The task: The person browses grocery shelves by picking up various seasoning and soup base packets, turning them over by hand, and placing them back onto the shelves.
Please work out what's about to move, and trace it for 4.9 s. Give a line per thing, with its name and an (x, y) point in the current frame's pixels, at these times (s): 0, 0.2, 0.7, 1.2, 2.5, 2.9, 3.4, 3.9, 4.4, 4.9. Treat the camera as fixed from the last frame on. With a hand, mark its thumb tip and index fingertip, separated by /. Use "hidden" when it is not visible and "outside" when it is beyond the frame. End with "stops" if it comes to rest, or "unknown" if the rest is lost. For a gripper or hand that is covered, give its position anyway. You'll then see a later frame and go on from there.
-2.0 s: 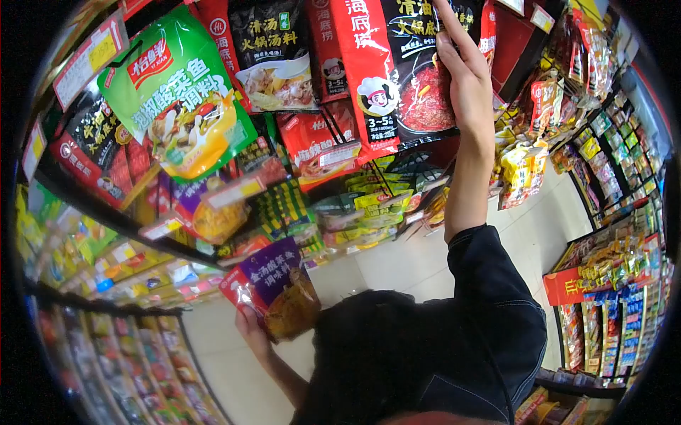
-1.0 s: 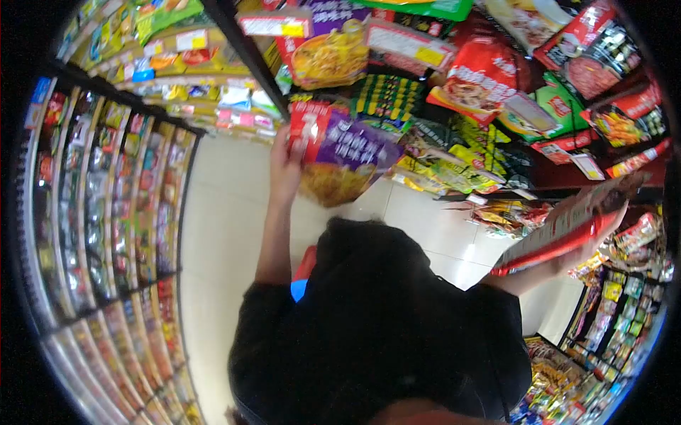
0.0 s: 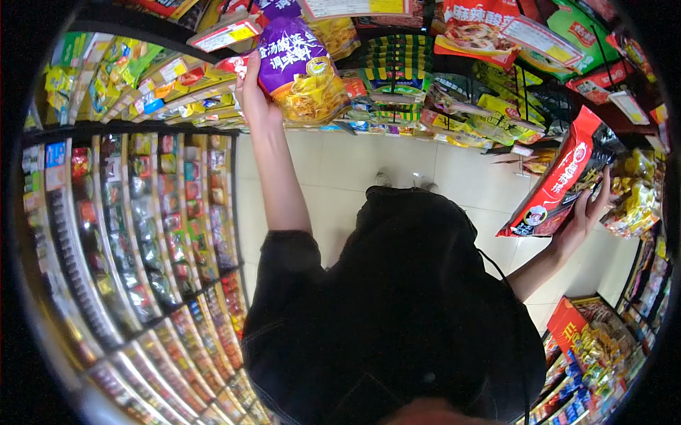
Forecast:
purple golden-soup fish seasoning packet: (295, 70) (333, 66) (340, 55) (345, 39) (350, 46) (316, 53) (340, 24) outside stops
black and red spicy hotpot base packet: (562, 175) (562, 177) (556, 177) (553, 173) (562, 178) (567, 185) (615, 168) hidden hidden hidden
left hand: (255, 54)/(253, 52) (241, 56)/(252, 49) (232, 43)/(236, 40) (224, 38)/(226, 33) (234, 34)/(239, 35) (226, 42)/(230, 40) (250, 12)/(242, 8) (292, 57)/(252, 45) unknown
right hand: (591, 187)/(605, 168) (591, 188)/(604, 171) (585, 186)/(594, 170) (583, 182)/(592, 165) (589, 191)/(600, 175) (593, 199)/(603, 182) (642, 205)/(655, 183) unknown

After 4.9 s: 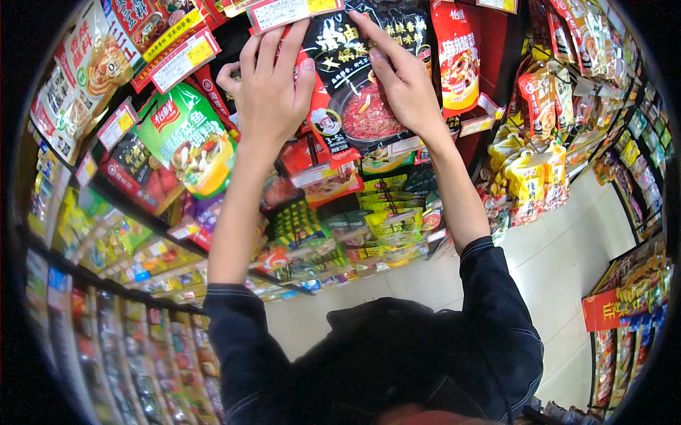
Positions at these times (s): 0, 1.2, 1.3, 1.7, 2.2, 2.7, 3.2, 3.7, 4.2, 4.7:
black and red spicy hotpot base packet: (346, 83) (331, 87) (327, 88) (330, 86) (326, 88) (318, 84) (325, 100) stops
green pickled-pepper fish seasoning pouch: (187, 140) (187, 140) (187, 140) (187, 140) (187, 140) (187, 140) (187, 140) (187, 140) (187, 140) (192, 161)
left hand: (307, 59)/(304, 22) (289, 42)/(293, 20) (287, 42)/(291, 19) (289, 44)/(295, 20) (287, 44)/(293, 19) (307, 52)/(294, 26) (343, 230)/(349, 219) (316, 314)/(320, 314) (202, 252)/(206, 252) (188, 161)/(174, 157)
right hand: (375, 50)/(361, 15) (362, 65)/(353, 29) (362, 67)/(352, 30) (361, 70)/(351, 34) (357, 73)/(348, 34) (340, 80)/(332, 44) (384, 204)/(376, 203) (343, 176)/(352, 161) (372, 230)/(373, 225) (390, 248)/(388, 244)

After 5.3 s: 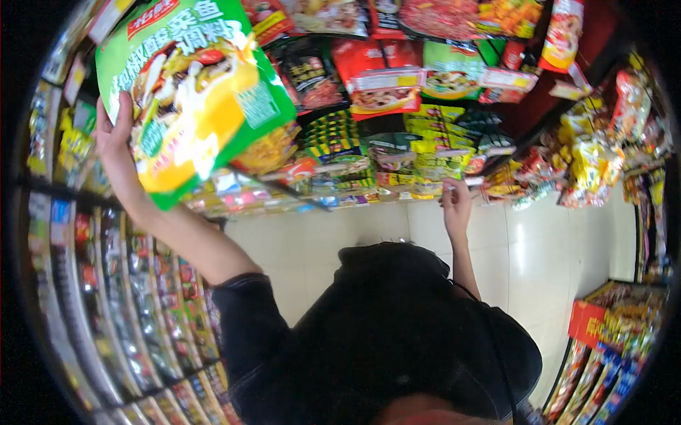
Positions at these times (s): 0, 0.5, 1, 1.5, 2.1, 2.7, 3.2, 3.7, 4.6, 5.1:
green pickled-pepper fish seasoning pouch: (191, 90) (388, 198) (480, 137) (488, 104) (493, 105) (480, 112) (463, 89) (457, 82) stops
left hand: (122, 92)/(121, 82) (357, 233)/(335, 197) (473, 131)/(473, 107) (482, 72)/(484, 59) (488, 78)/(484, 64) (471, 70)/(478, 60) (456, 45)/(456, 44) (438, 184)/(440, 168) (319, 81)/(276, 78) (283, 89)/(271, 87)
right hand: (445, 188)/(443, 182) (504, 193)/(467, 147) (485, 120)/(487, 109) (498, 81)/(503, 68) (508, 87)/(512, 75) (501, 84)/(505, 72) (491, 89)/(496, 81) (613, 115)/(611, 99) (419, 210)/(413, 205) (405, 208)/(398, 204)

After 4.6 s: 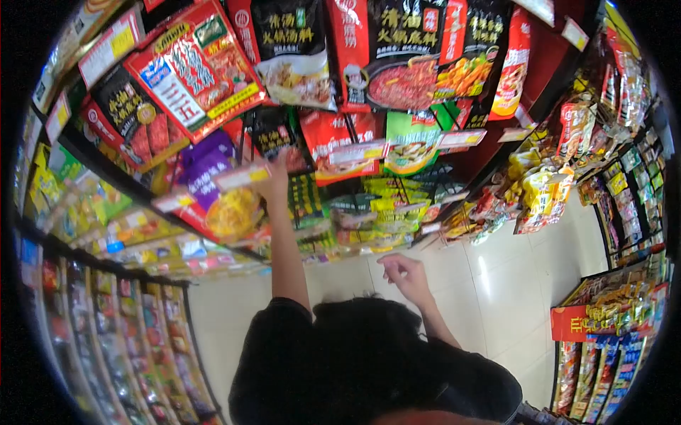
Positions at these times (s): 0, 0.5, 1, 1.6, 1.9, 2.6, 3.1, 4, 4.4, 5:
black and red spicy hotpot base packet: (275, 140) (269, 153) (270, 166) (329, 258) (376, 254) (412, 80) (406, 57) (399, 61) stops
red spicy pickled fish seasoning pouch: (512, 66) (512, 66) (512, 66) (512, 66) (512, 66) (512, 66) (512, 66) (510, 77) (514, 80) (593, 127)
left hand: (285, 149)/(244, 145) (254, 158)/(242, 155) (243, 167)/(235, 166) (293, 243)/(289, 239) (350, 236)/(334, 212) outside outside (439, 100)/(444, 49) (435, 226)/(436, 192) (413, 225)/(411, 196)
right hand: (387, 265)/(381, 261) (375, 265)/(368, 263) (375, 267)/(367, 265) (374, 242)/(376, 214) (389, 235)/(388, 224) outside outside (506, 89)/(535, 71) (516, 88)/(527, 82) (609, 127)/(604, 120)

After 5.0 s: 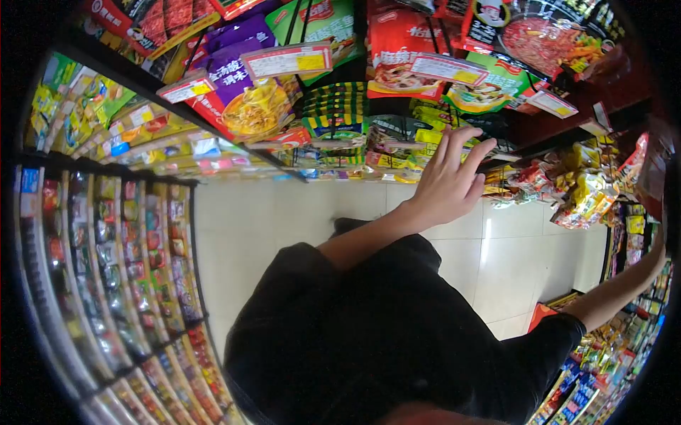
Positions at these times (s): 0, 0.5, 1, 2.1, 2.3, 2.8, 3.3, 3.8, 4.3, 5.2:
red spicy pickled fish seasoning pouch: (655, 170) (622, 237) (430, 175) (403, 89) (404, 99) (402, 76) (407, 62) (406, 67) stops
red and white Sanwu hotpot base packet: (236, 5) (236, 5) (236, 5) (236, 5) (236, 5) (236, 5) (236, 5) (236, 5) outside (363, 217)
left hand: (480, 176)/(492, 143) (480, 189)/(492, 158) (452, 162)/(449, 139) (417, 66)/(417, 43) (417, 54)/(417, 39) (421, 41)/(420, 33) (411, 49)/(402, 17) (211, 82)/(221, 79) unknown

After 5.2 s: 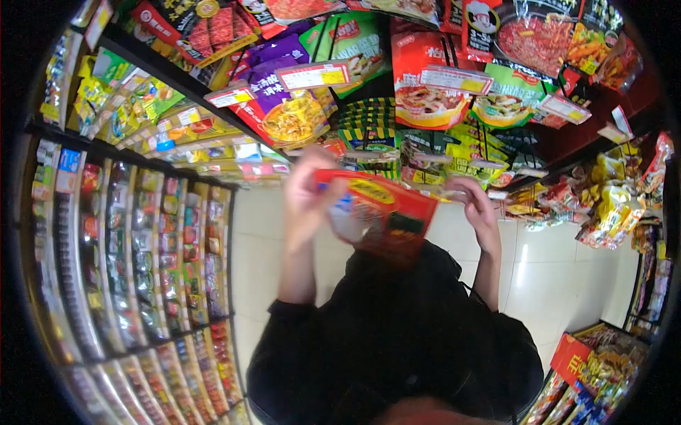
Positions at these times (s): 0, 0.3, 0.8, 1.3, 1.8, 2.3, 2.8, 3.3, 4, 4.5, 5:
red and white Sanwu hotpot base packet: (378, 216) (385, 171) (340, 97) (339, 94) (351, 74) stops
black and red tomato hotpot base packet: (564, 102) (564, 102) (564, 102) (564, 102) (566, 105) (568, 108) (574, 153) (481, 222) (359, 181) (256, 79) (232, 4)
left hand: (351, 183)/(335, 175) (361, 149)/(346, 143) (323, 80)/(306, 63) (321, 73)/(308, 60) (349, 87)/(318, 80) (377, 144)/(351, 113) (409, 177)/(406, 149) (462, 189)/(465, 166) (294, 167)/(290, 158) (203, 22)/(216, 7) outside
right hand: (464, 205)/(454, 180) (395, 155)/(396, 143) (345, 71)/(348, 68) (348, 64)/(353, 57) (543, 158)/(539, 148) (562, 123)/(553, 118) (576, 185)/(577, 171) (510, 250)/(516, 225) (403, 195)/(402, 183) (367, 78)/(372, 2) outside

